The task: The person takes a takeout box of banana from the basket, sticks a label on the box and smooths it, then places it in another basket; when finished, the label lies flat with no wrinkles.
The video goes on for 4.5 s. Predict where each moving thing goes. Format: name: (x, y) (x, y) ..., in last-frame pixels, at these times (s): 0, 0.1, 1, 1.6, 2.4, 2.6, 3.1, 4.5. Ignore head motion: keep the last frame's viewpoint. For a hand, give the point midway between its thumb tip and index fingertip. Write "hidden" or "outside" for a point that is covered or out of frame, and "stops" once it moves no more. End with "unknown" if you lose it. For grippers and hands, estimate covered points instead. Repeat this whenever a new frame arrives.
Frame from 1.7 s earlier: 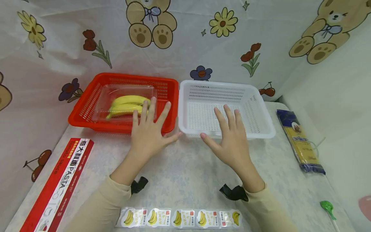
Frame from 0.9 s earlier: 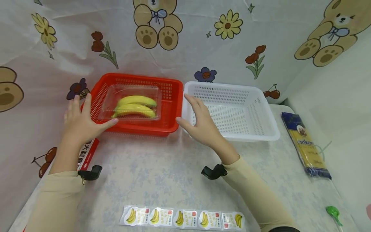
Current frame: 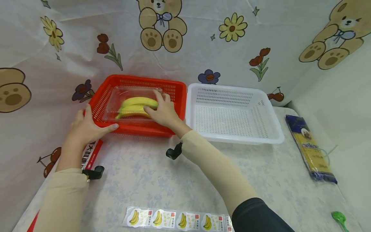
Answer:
clear plastic box of bananas: (134, 104) (133, 104) (135, 102) (138, 97) (148, 93) (152, 93) (166, 95) (192, 126)
left hand: (102, 114) (102, 114) (103, 113) (104, 114) (104, 114) (104, 114) (109, 96) (167, 124)
right hand: (150, 97) (151, 98) (156, 94) (160, 87) (176, 83) (181, 84) (197, 87) (224, 123)

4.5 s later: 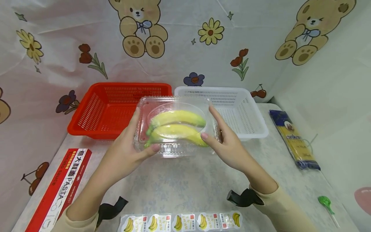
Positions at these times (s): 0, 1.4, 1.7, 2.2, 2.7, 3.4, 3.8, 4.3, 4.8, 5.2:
clear plastic box of bananas: (176, 126) (207, 164) (212, 165) (220, 169) (222, 166) (223, 164) stops
left hand: (152, 126) (185, 170) (191, 171) (199, 174) (204, 169) (206, 164) (216, 173) (233, 215) (236, 222) (233, 220)
right hand: (208, 121) (239, 167) (243, 169) (250, 173) (253, 168) (254, 164) (260, 171) (254, 212) (243, 218) (241, 218)

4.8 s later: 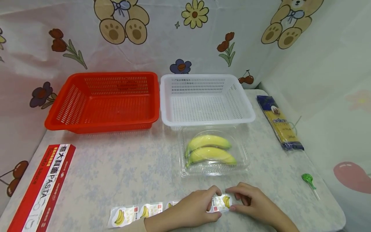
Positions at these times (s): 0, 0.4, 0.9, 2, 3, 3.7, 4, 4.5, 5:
right hand: (232, 202) (230, 202) (231, 200) (229, 199) (228, 198) (226, 199) (226, 197) (227, 195) (228, 195)

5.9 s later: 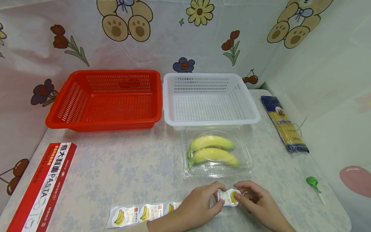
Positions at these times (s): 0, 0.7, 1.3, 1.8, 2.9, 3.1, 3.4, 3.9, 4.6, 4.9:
white banana label sticker: (229, 197) (228, 175) (221, 145) (219, 142) stops
left hand: (229, 198) (226, 174) (218, 143) (214, 141) (209, 148) stops
right hand: (239, 192) (240, 176) (229, 145) (225, 142) (229, 144) (227, 146) (229, 147) (228, 150) (226, 148) (227, 146)

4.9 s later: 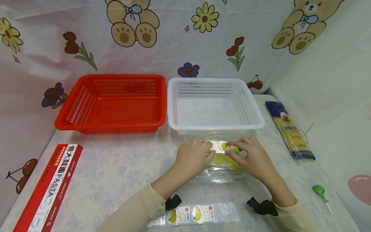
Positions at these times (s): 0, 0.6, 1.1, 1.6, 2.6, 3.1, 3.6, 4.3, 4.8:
clear plastic box of bananas: (219, 157) (219, 157) (221, 157) (219, 158) (217, 161) (214, 162) (212, 170) (210, 120) (210, 94)
white banana label sticker: (220, 147) (220, 147) (220, 148) (218, 149) (216, 154) (215, 154) (214, 160) (209, 109) (208, 81)
left hand: (212, 154) (205, 152) (205, 154) (202, 156) (200, 160) (195, 159) (188, 164) (179, 116) (188, 84)
right hand: (230, 150) (258, 121) (256, 112) (254, 113) stops

